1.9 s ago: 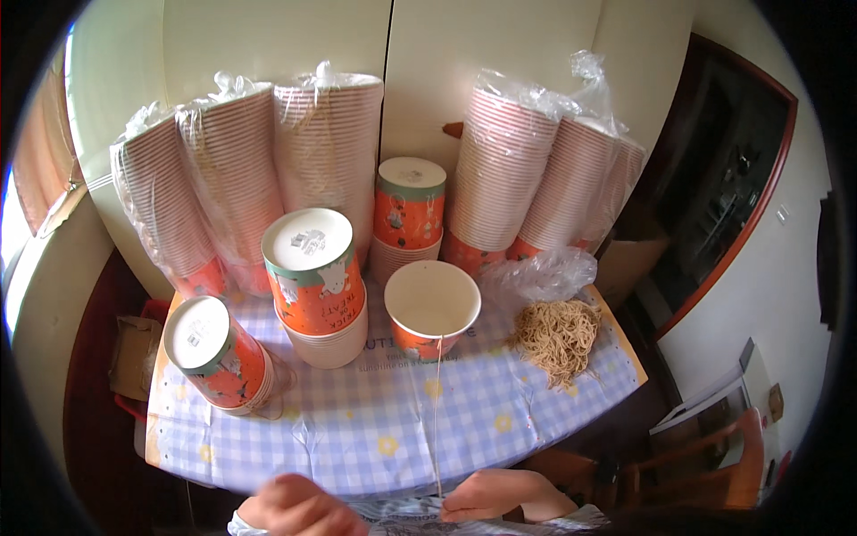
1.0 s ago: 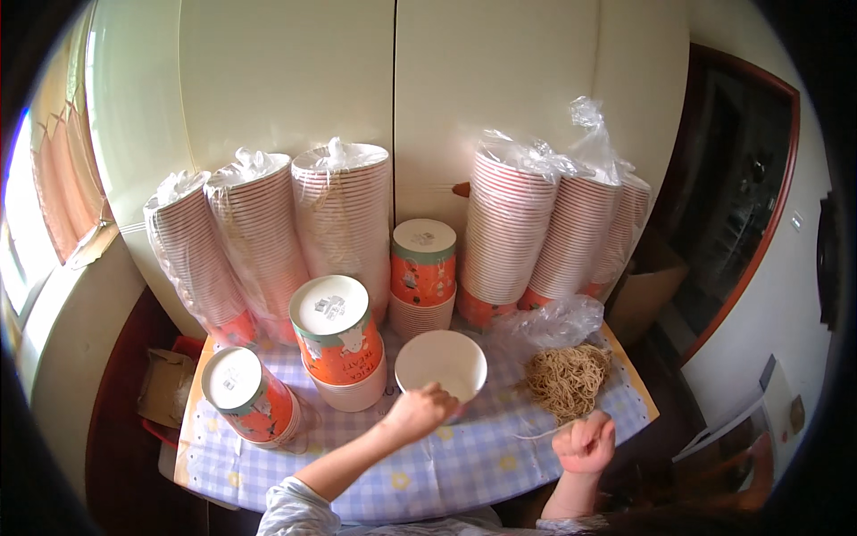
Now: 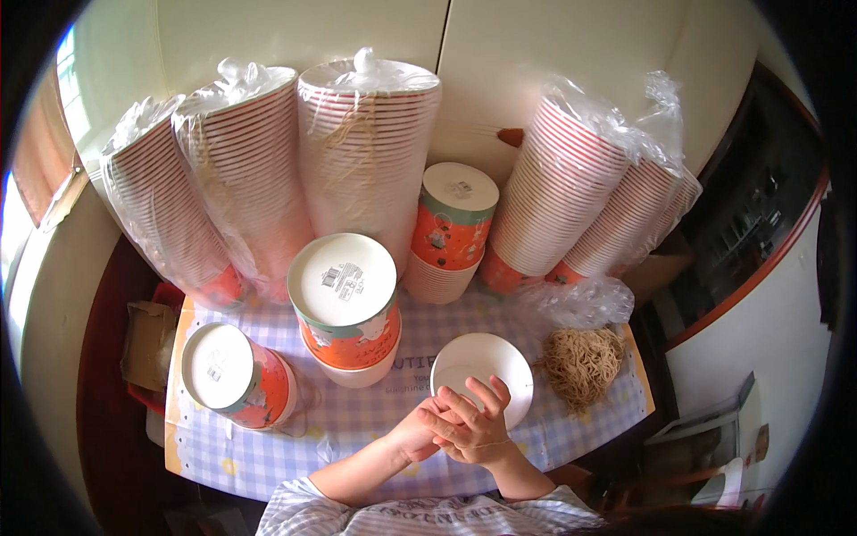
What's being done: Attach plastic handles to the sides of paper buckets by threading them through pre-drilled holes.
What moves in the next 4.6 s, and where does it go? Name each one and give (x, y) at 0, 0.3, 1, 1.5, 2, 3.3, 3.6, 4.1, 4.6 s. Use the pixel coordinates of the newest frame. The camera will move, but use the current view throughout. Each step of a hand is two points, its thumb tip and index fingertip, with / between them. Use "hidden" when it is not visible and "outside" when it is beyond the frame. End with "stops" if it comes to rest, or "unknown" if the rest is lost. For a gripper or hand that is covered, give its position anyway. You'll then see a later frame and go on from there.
orange paper bucket with white inside: (482, 375) (482, 375) (482, 375) (477, 376) (483, 384) (472, 393) stops
tan twine handle string: (479, 444) (457, 434) (461, 428) (439, 441) (473, 439) (476, 459) (475, 458) (475, 466) (473, 471)
left hand: (459, 402)/(468, 403) (431, 380)/(440, 383) (444, 405)/(448, 395) (411, 384)/(413, 377) (435, 405)/(437, 400) (441, 414)/(445, 409) (441, 416)/(444, 410) (439, 422)/(437, 412) (437, 434)/(428, 431)
right hand: (430, 439)/(416, 416) (438, 439)/(428, 417) (445, 431)/(442, 409) (433, 416)/(443, 391) (486, 415)/(487, 409) (475, 435)/(474, 426) (474, 436)/(473, 426) (466, 440)/(466, 431) (459, 444)/(458, 435)

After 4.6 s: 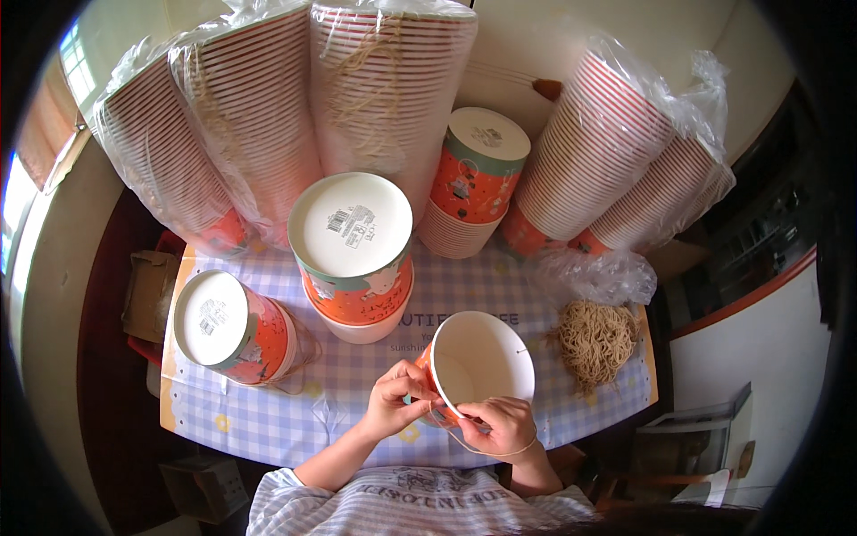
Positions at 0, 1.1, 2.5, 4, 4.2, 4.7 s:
orange paper bucket with white inside: (477, 364) (475, 380) (483, 384) (470, 388) (462, 392) (462, 392)
tan twine handle string: (474, 449) (470, 429) (489, 429) (456, 397) (447, 405) (452, 412)
left hand: (439, 405)/(431, 400) (418, 398)/(415, 393) (451, 402)/(447, 400) (433, 406)/(431, 402) (432, 418)/(431, 410) (434, 422)/(435, 410)
right hand: (462, 418)/(463, 409) (440, 408)/(435, 386) (472, 421)/(455, 386) (460, 415)/(458, 413) (462, 419)/(462, 417) (472, 412)/(471, 410)

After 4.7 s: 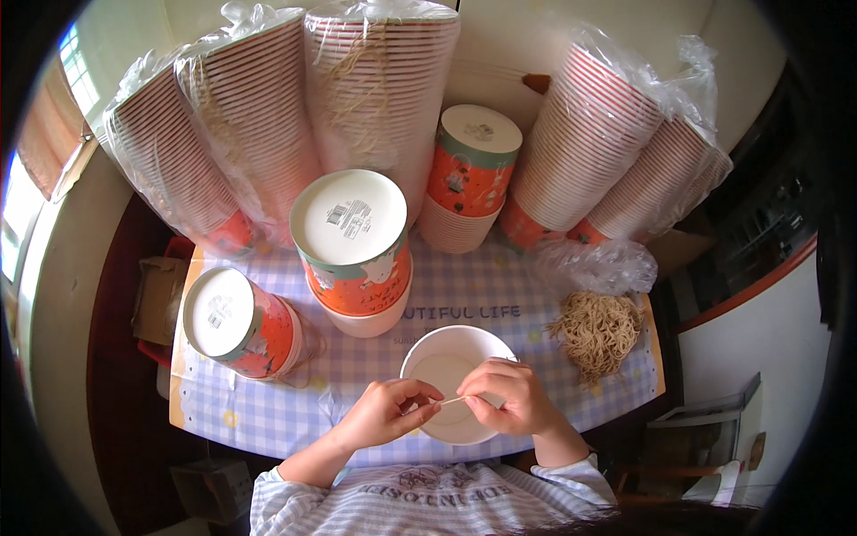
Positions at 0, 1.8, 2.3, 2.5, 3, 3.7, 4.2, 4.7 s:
tan twine handle string: (451, 399) (408, 398) (427, 400) stops
left hand: (435, 410)/(435, 398) (389, 380)/(397, 370) (421, 391)/(420, 382) (415, 386)/(415, 376) (418, 388)/(420, 380) (418, 403)/(415, 399) (414, 394)/(411, 390) (419, 402)/(416, 403)
right hand: (470, 398)/(469, 396) (427, 409)/(427, 405) (420, 412)/(425, 401) (421, 407)/(425, 399) (429, 406)/(434, 399) stops

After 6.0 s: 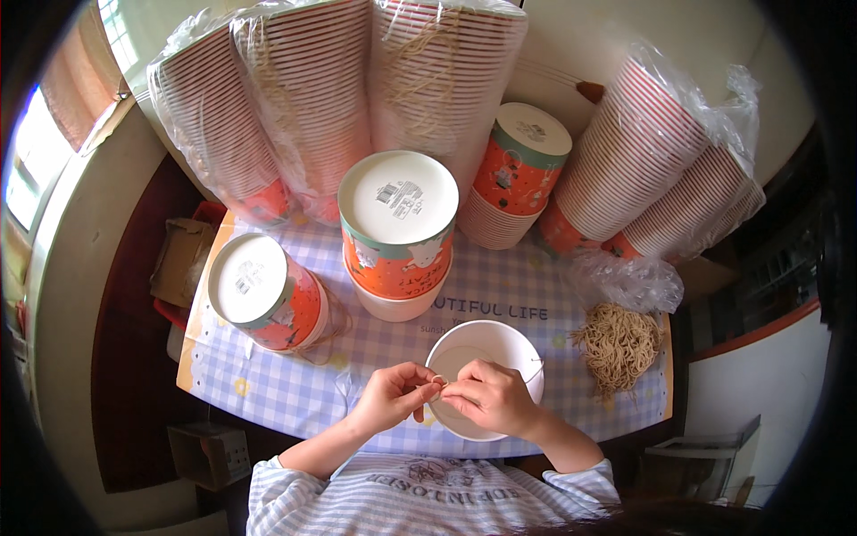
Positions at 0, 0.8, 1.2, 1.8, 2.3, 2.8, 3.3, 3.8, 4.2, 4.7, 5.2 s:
left hand: (438, 387)/(439, 384) (440, 393)/(438, 388) (446, 399)/(445, 387) (447, 397)/(443, 388) (433, 391)/(429, 382) (415, 381)/(412, 376) (420, 382)/(418, 375) (441, 387)/(438, 382) (440, 382)/(436, 375) (443, 376)/(435, 369) (431, 386)/(433, 378)
right hand: (447, 402)/(448, 395) (452, 385)/(460, 383) (452, 390)/(458, 377) (456, 392)/(450, 381) (459, 385)/(454, 376) (452, 390)/(452, 384) (451, 372)/(451, 368) (455, 373)/(449, 368) (455, 375)/(450, 370) stops

